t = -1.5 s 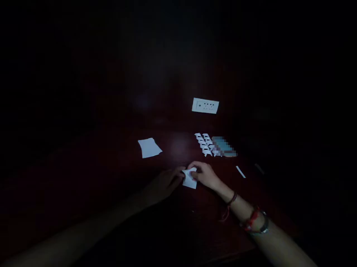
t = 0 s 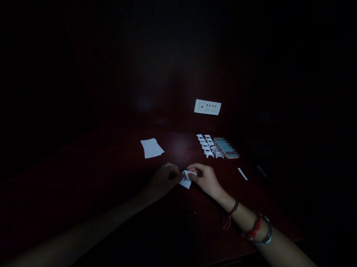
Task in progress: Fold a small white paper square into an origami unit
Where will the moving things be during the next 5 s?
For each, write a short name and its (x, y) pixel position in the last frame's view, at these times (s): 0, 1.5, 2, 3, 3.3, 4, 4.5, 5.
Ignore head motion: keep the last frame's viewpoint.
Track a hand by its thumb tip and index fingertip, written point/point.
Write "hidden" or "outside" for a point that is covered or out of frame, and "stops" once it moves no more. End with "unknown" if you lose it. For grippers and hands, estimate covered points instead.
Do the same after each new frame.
left hand: (183, 175)/(181, 178) (181, 173)/(184, 171) (182, 172)/(184, 173) (182, 173)/(184, 172) (184, 173)/(184, 168) (182, 174)/(183, 159) (182, 174)/(183, 166) (180, 174)/(183, 174)

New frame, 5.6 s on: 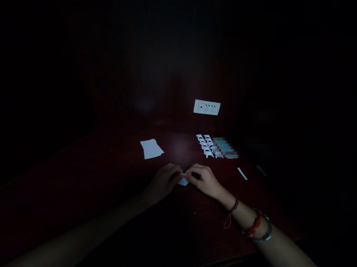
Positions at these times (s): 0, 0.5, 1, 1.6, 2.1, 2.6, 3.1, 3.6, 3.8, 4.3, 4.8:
small white folded origami paper: (184, 180) (177, 176) (185, 176) (186, 173) (186, 177) (184, 176) (182, 184) (186, 183) stops
left hand: (184, 174)/(184, 178) (175, 169)/(174, 171) (180, 178)/(181, 174) (179, 176)/(182, 170) (185, 178)/(189, 173) (175, 179)/(180, 167) (178, 185)/(175, 182) (183, 188)/(186, 169) (182, 188)/(185, 174) (183, 188)/(187, 175) (184, 188)/(185, 165)
right hand: (188, 176)/(185, 178) (193, 172)/(190, 168) (192, 171)/(190, 170) (197, 170)/(192, 165) (195, 171)/(192, 172) (196, 176)/(194, 179) (191, 188)/(188, 181) (192, 172)/(191, 166) stops

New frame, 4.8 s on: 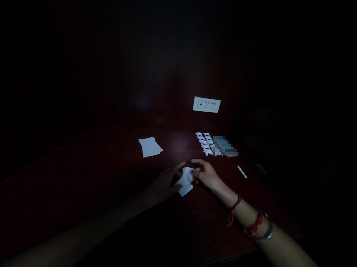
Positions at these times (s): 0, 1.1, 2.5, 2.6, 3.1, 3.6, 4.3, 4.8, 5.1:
left hand: (183, 185)/(184, 163) (183, 184)/(187, 172) (181, 182)/(184, 174) (182, 180)/(182, 178) (181, 185)/(181, 175) (184, 187)/(185, 164) (182, 186)/(184, 176) (182, 186)/(185, 179) (181, 186)/(182, 180)
right hand: (192, 172)/(190, 162) (191, 177)/(187, 174) (182, 186)/(187, 175) (181, 185)/(186, 175) (193, 179)/(187, 176) (189, 177)/(187, 169) (193, 179)/(188, 175) (193, 178)/(188, 179) (189, 179)/(186, 181)

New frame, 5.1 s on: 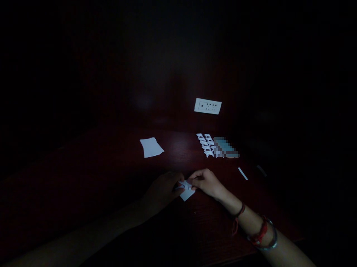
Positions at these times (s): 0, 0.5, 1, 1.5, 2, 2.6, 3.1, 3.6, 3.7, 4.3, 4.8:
small white folded origami paper: (187, 190) (187, 181) (185, 174) (184, 174) (186, 176) (185, 177) (186, 179) (187, 180) (187, 182) (185, 188) (184, 188)
left hand: (182, 188)/(184, 182) (185, 180)/(186, 180) (183, 177)/(187, 174) (181, 175)/(186, 171) (180, 174)/(184, 174) (183, 175)/(183, 173) (183, 174)/(183, 171) (183, 180)/(184, 166) (184, 183)/(186, 170) (179, 193)/(186, 189) (171, 197)/(186, 194)
right hand: (190, 182)/(187, 183) (192, 177)/(187, 169) (186, 175)/(187, 173) (189, 173)/(186, 175) (187, 173)/(184, 171) (188, 172)/(184, 172) (190, 169)/(189, 175) (191, 172)/(188, 167) (189, 174)/(188, 172) (191, 189)/(186, 190) (192, 190)/(186, 188)

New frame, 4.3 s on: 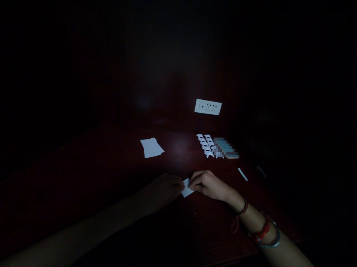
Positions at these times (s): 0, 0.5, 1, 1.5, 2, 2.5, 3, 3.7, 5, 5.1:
left hand: (180, 193)/(187, 189) (172, 197)/(187, 194) (172, 196)/(188, 192) (171, 198)/(187, 191) (172, 197)/(190, 190) (172, 196)/(188, 189) (170, 196)/(187, 188) (171, 193)/(187, 186) (173, 189)/(186, 185) (174, 189)/(186, 187)
right hand: (192, 188)/(187, 190) (194, 190)/(187, 188) (192, 186)/(187, 184) (192, 183)/(190, 183) (191, 185)/(189, 185) (194, 189)/(187, 193) (194, 189)/(187, 191) (194, 189)/(187, 189) (193, 191)/(187, 185) (192, 192)/(187, 185)

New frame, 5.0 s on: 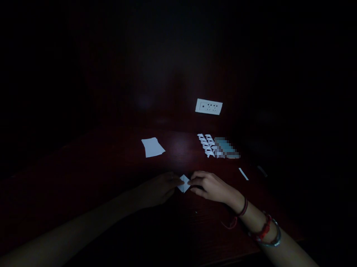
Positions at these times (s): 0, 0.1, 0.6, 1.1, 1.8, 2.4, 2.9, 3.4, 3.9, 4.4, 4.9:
right hand: (193, 191)/(187, 185) (192, 192)/(187, 185) (190, 192)/(189, 189) (190, 192)/(188, 188) (193, 180)/(193, 182) (194, 179)/(194, 182) (194, 182)/(190, 182) (191, 186)/(189, 183) (194, 181)/(192, 182) stops

